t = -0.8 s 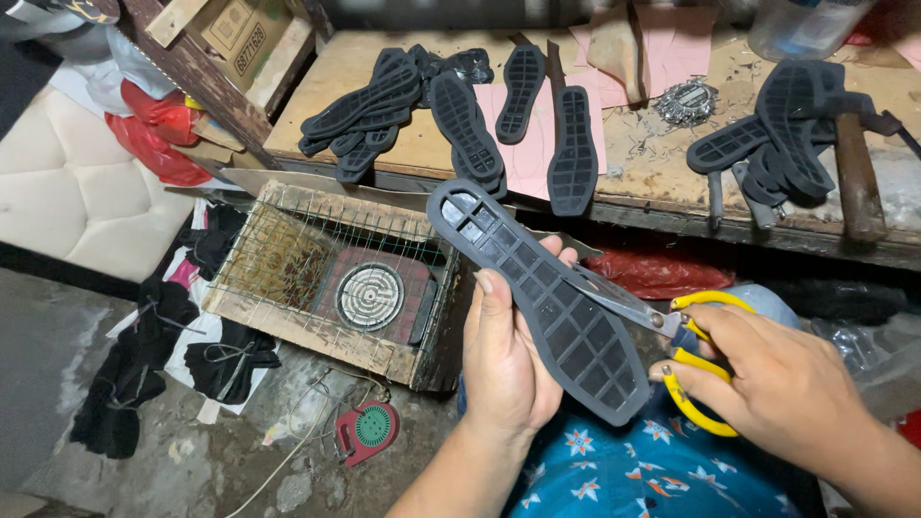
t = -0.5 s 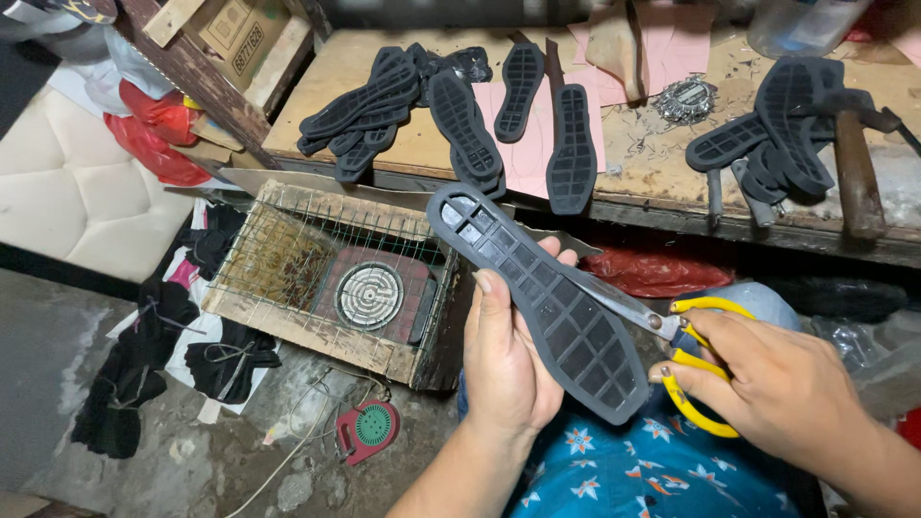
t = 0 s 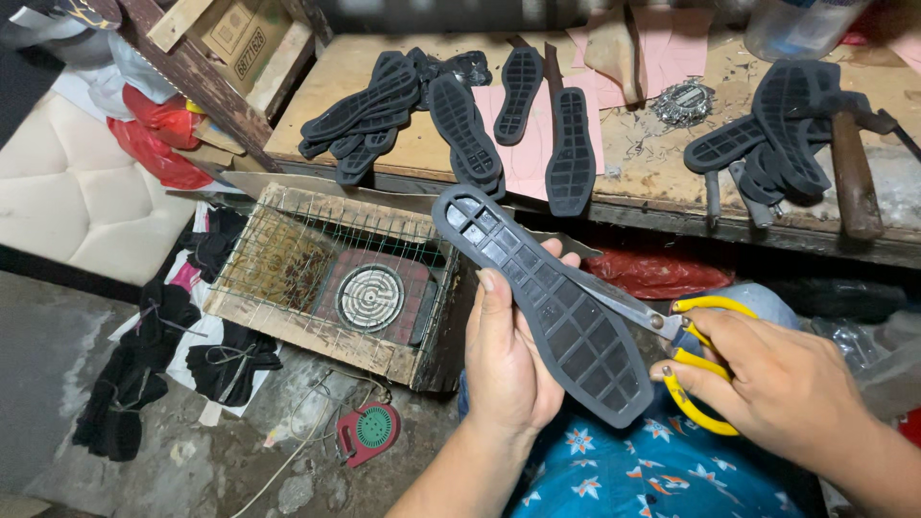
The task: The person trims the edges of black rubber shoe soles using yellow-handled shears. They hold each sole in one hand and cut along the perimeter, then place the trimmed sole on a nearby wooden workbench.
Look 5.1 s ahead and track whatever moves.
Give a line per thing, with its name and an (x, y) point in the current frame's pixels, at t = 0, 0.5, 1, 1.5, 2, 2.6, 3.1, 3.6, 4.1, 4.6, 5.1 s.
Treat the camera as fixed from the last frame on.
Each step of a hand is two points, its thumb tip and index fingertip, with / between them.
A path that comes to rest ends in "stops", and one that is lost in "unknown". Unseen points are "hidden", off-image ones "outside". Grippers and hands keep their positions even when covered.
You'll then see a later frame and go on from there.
black rubber shoe sole: (545, 305) (548, 308) (550, 310) (558, 298) (559, 296) (571, 362) (548, 365) (549, 370) (576, 311) (568, 316) (571, 319)
yellow-handled shears: (668, 329) (666, 328) (665, 330) (664, 328) (686, 309) (725, 254) (709, 294) (724, 300) (703, 339) (700, 351) (702, 353)
left hand: (482, 276)/(526, 243) (488, 280)/(531, 250) (491, 280)/(533, 251) (508, 275)/(561, 250) (457, 267)/(547, 243) (549, 284)/(627, 268) (510, 301)/(592, 267) (508, 299)/(601, 282) (590, 328)/(564, 313) stops
right hand: (668, 381)/(691, 318) (673, 379)/(687, 309) (665, 383)/(688, 322) (658, 365)/(648, 330) (659, 353)/(663, 316) (697, 280)/(702, 237) (703, 340)/(745, 276) (719, 346)/(751, 289) (702, 410)/(711, 332) (710, 405)/(730, 335) (712, 416)/(728, 339)

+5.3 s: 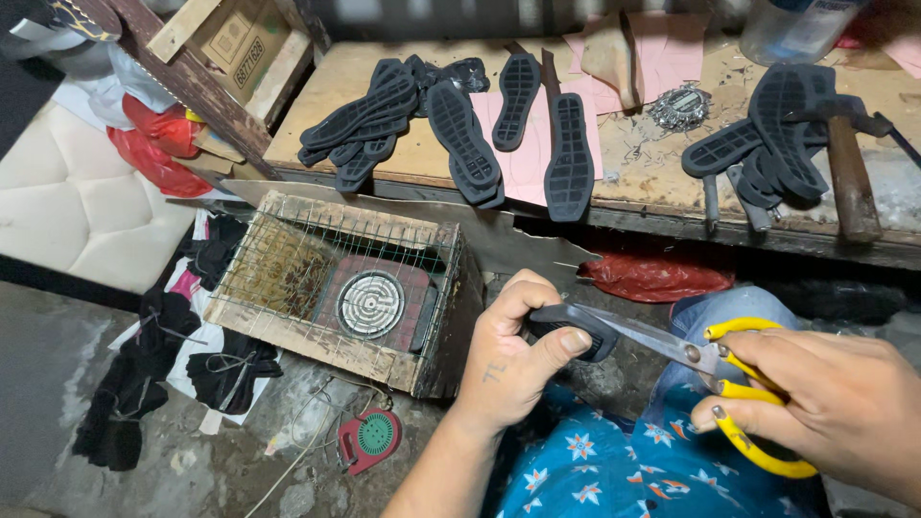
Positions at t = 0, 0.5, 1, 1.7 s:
yellow-handled shears: (702, 358) (700, 357) (684, 351) (675, 363)
left hand: (587, 339)/(563, 324) (594, 346)/(570, 332) (534, 301)/(526, 274) (517, 302)/(513, 278)
right hand: (713, 422)/(730, 347) (709, 415)/(724, 340) (677, 415)/(692, 331) (672, 417)/(691, 349)

